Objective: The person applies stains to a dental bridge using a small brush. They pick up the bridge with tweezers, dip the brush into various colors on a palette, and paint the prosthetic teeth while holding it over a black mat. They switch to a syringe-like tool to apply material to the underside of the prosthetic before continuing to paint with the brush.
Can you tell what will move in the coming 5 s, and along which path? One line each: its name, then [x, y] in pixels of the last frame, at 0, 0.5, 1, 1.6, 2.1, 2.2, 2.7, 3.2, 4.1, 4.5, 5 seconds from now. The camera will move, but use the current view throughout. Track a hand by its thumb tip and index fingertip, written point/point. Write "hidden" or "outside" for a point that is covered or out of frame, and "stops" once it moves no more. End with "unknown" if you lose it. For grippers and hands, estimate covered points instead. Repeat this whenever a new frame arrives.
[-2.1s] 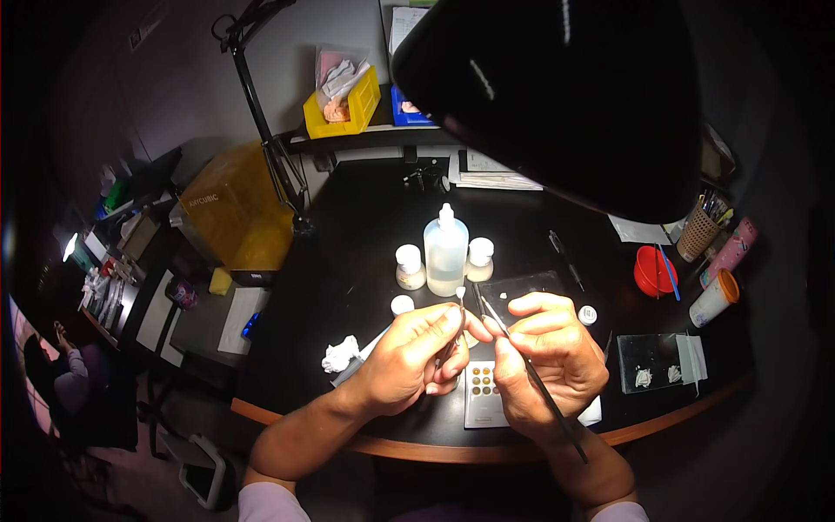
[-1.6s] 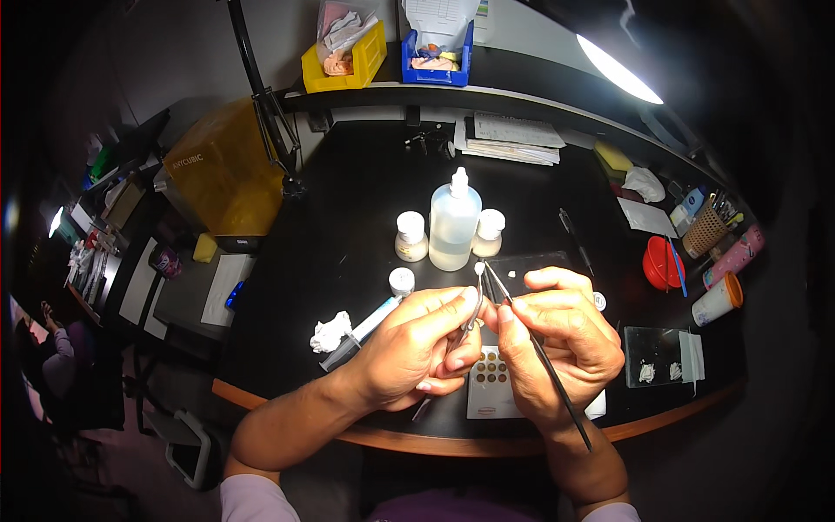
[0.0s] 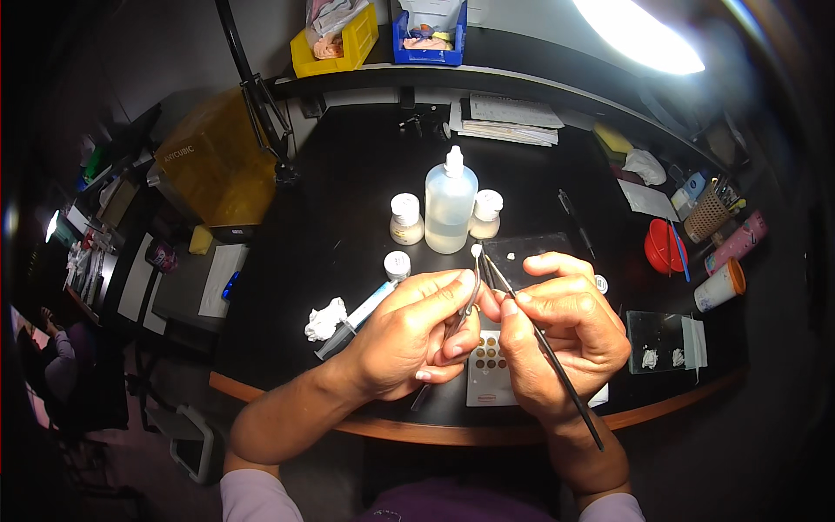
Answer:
thin black paintbrush: [545, 350] [535, 352] [533, 352] [534, 359] [557, 348] [559, 346] [586, 348] [629, 412] [624, 409] [618, 387] [571, 359]
metal locking tweezers: [459, 321] [463, 334] [461, 337] [461, 336] [462, 325] [461, 325] [462, 319] [459, 314] [459, 312] [467, 332] [474, 342]
white dental crown: [476, 249] [480, 252] [479, 254] [479, 253] [485, 259] [483, 259] [481, 254] [473, 252] [474, 254] [493, 272] [508, 278]
left hand: [461, 267]/[491, 312] [469, 275]/[502, 304] [467, 277]/[499, 304] [467, 280]/[501, 301] [464, 275]/[488, 319] [463, 279]/[493, 322] [464, 274]/[494, 317] [453, 268]/[488, 314] [452, 270]/[489, 315] [479, 289]/[518, 323] [489, 295]/[528, 328]
right hand: [510, 306]/[517, 310] [496, 311]/[512, 314] [494, 307]/[507, 311] [493, 311]/[508, 319] [514, 304]/[533, 307] [513, 304]/[534, 306] [545, 312]/[567, 312] [596, 391]/[605, 401] [591, 391]/[599, 400] [587, 363]/[601, 361] [533, 328]/[550, 331]

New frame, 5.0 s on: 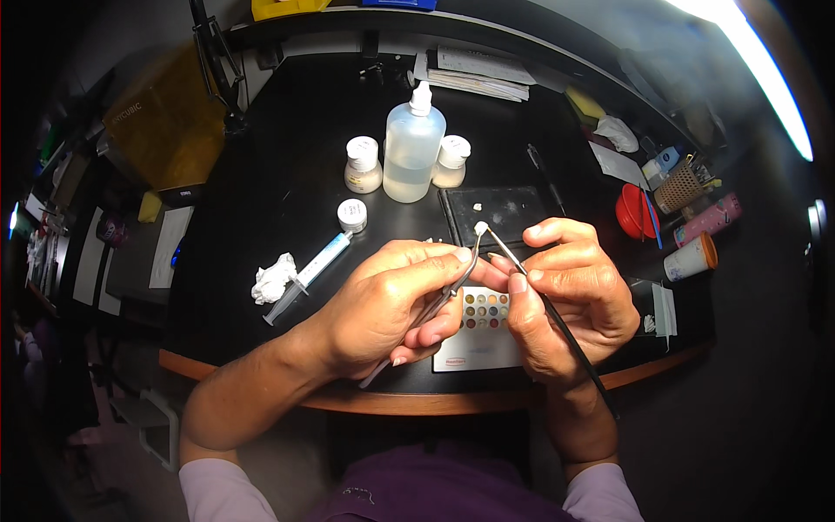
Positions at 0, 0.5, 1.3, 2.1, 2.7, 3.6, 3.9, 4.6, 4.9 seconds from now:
thin black paintbrush: [557, 320] [552, 317] [557, 320] [556, 323] [545, 328] [536, 330] [544, 326] [542, 326] [599, 320]
left hand: [459, 245]/[502, 284] [461, 240]/[500, 285] [461, 245]/[500, 285] [458, 242]/[497, 285] [457, 238]/[488, 276] [460, 240]/[487, 279] [458, 239]/[490, 282] [457, 240]/[484, 285] [455, 238]/[485, 289]
right hand: [511, 283]/[533, 286] [507, 277]/[527, 284] [510, 279]/[528, 286] [505, 283]/[525, 290] [493, 278]/[518, 291] [485, 278]/[507, 288] [492, 276]/[517, 285] [491, 274]/[513, 285] [540, 280]/[569, 281]

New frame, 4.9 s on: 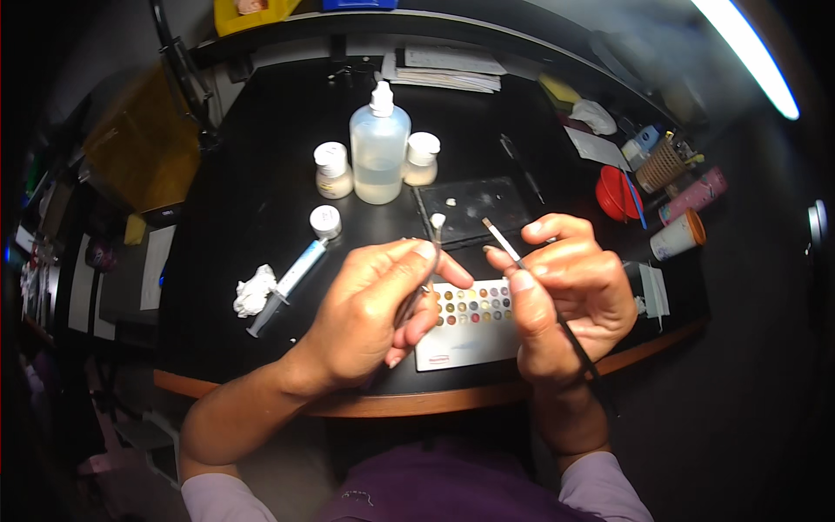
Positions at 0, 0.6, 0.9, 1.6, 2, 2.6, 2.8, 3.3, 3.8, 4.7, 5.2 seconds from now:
thin black paintbrush: [558, 317] [598, 385] [605, 360] [616, 304] [609, 303] [600, 312] [600, 312] [600, 312] [600, 312] [600, 312] hidden
metal locking tweezers: [415, 298] [392, 268] [382, 259] [381, 261] [385, 263] [365, 240] [350, 236] [325, 187] [272, 181] [288, 189] [362, 225]
white dental crown: [437, 219] [405, 194] [391, 185] [393, 185] [396, 188] [386, 157] [369, 162] [347, 149] [292, 140] [310, 151] [390, 196]
syringe with blue label: [288, 284] [288, 284] [288, 284] [288, 284] [288, 284] [288, 284] [288, 284] [288, 284] [288, 284] [289, 322] [516, 235]
left hand: [424, 238]/[460, 285] [391, 214]/[440, 260] [374, 211]/[429, 246] [379, 214]/[428, 243] [383, 217]/[431, 246] [363, 188]/[408, 212] [358, 187]/[393, 215] [335, 188]/[360, 193] [284, 187]/[285, 178] [313, 200]/[305, 188] [386, 268]/[364, 250]
right hand: [514, 273]/[543, 272] [568, 362]/[573, 358] [583, 333]/[586, 330] [603, 282]/[601, 274] [599, 284]/[598, 278] [611, 276]/[609, 266] [628, 263]/[623, 252] [617, 281]/[615, 271] [488, 391]/[480, 377] [312, 375]/[312, 353] [525, 248]/[541, 239]

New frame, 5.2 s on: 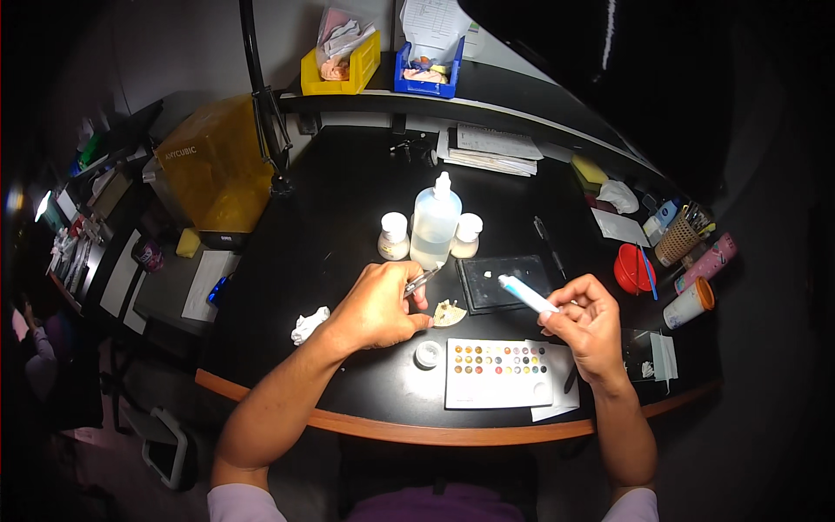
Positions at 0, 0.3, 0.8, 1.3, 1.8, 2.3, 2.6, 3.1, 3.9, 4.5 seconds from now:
metal locking tweezers: [414, 284] [425, 288] [431, 292] [431, 292] [431, 293] [431, 294] [431, 292] [421, 276] [484, 292] [545, 273]
white dental crown: [440, 264] [450, 270] [456, 275] [456, 275] [457, 276] [458, 277] [456, 277] [438, 257] [501, 237] [546, 224]
syringe with blue label: [538, 303] [513, 310] [507, 309] [505, 307] [505, 306] [506, 308] [546, 284] [593, 273] stops
left hand: [429, 322]/[413, 305] [438, 326]/[423, 307] [442, 329]/[427, 312] [440, 328]/[424, 314] [440, 329]/[426, 314] [441, 328]/[427, 313] [441, 329]/[424, 312] [416, 287]/[419, 298] [486, 250]/[501, 251] [431, 311]/[442, 291]
right hand: [545, 315]/[559, 308] [514, 317]/[519, 306] [516, 319]/[520, 306] [515, 316]/[520, 304] [515, 316]/[521, 305] [515, 317]/[519, 306] [555, 293]/[559, 284] [592, 278]/[601, 275] [478, 292]/[470, 301] [540, 284]/[529, 291]

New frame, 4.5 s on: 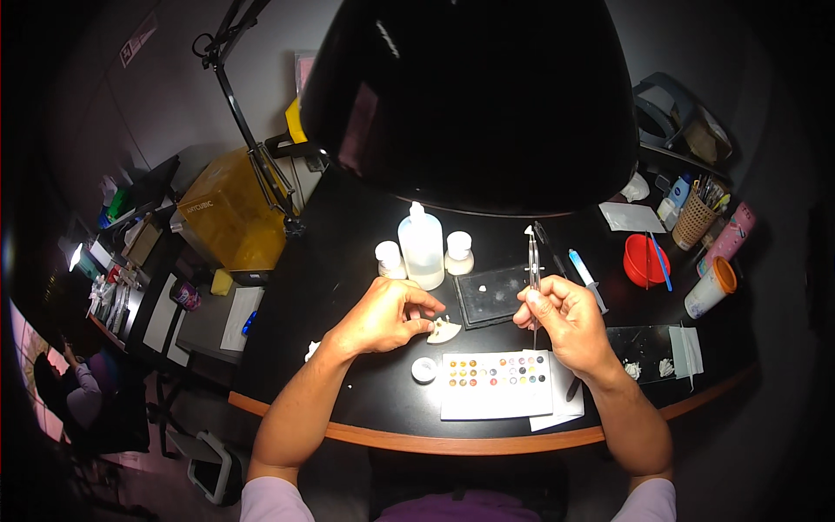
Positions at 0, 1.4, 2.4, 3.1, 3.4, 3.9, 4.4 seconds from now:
metal locking tweezers: [534, 281] [551, 268] [537, 287] [539, 286] [540, 285] [534, 291] [496, 320]
white dental crown: [528, 231] [543, 216] [521, 243] [523, 241] [523, 240] [515, 250] [468, 298]
left hand: [432, 328]/[441, 308] [472, 307]/[478, 297] [457, 347]/[438, 313] [453, 349]/[438, 313] [450, 350]/[437, 314] [445, 337]/[436, 310] [455, 348]/[459, 312]
right hand: [528, 293]/[520, 301] [544, 278]/[539, 292] [534, 297]/[524, 298] [536, 295]/[526, 297] [537, 294]/[526, 295] [532, 301]/[521, 302] [496, 326]/[489, 332]

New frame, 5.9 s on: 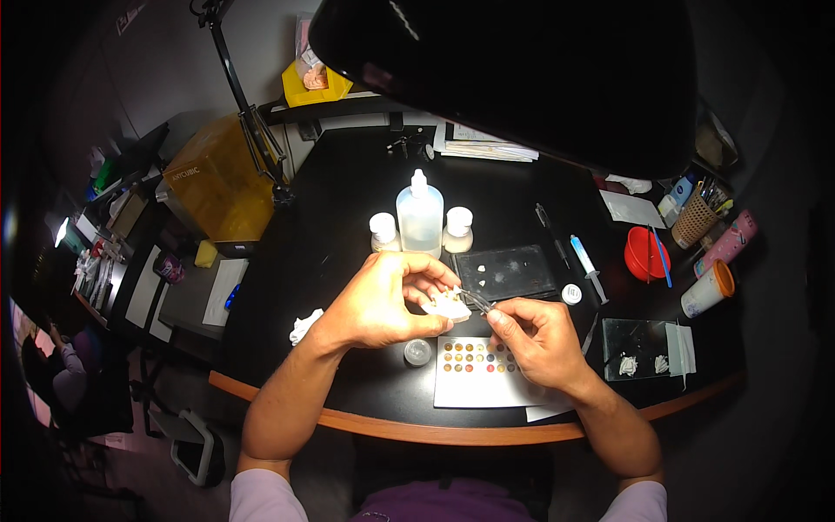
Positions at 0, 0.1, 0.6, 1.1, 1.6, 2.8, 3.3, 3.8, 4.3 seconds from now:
metal locking tweezers: [488, 308] [488, 308] [492, 307] [493, 306] [493, 306] [535, 251] [526, 270] [533, 271] [533, 271]
white dental crown: [457, 290] [456, 290] [457, 290] [457, 293] [457, 293] [449, 291] [457, 308] [449, 307] [456, 311]
left hand: [446, 327]/[454, 286] [446, 326]/[454, 285] [445, 326]/[455, 284] [447, 329]/[457, 284] [446, 329]/[456, 285] [436, 324]/[453, 273] [443, 338]/[466, 282] [430, 338]/[458, 275] [436, 341]/[463, 279]
right hand: [490, 316]/[485, 321] [490, 316]/[486, 320] [494, 315]/[492, 313] [490, 312]/[491, 314] [491, 314]/[493, 315] [535, 257]/[543, 263] [524, 262]/[535, 270] [622, 274]/[620, 270] [621, 357]/[613, 350]

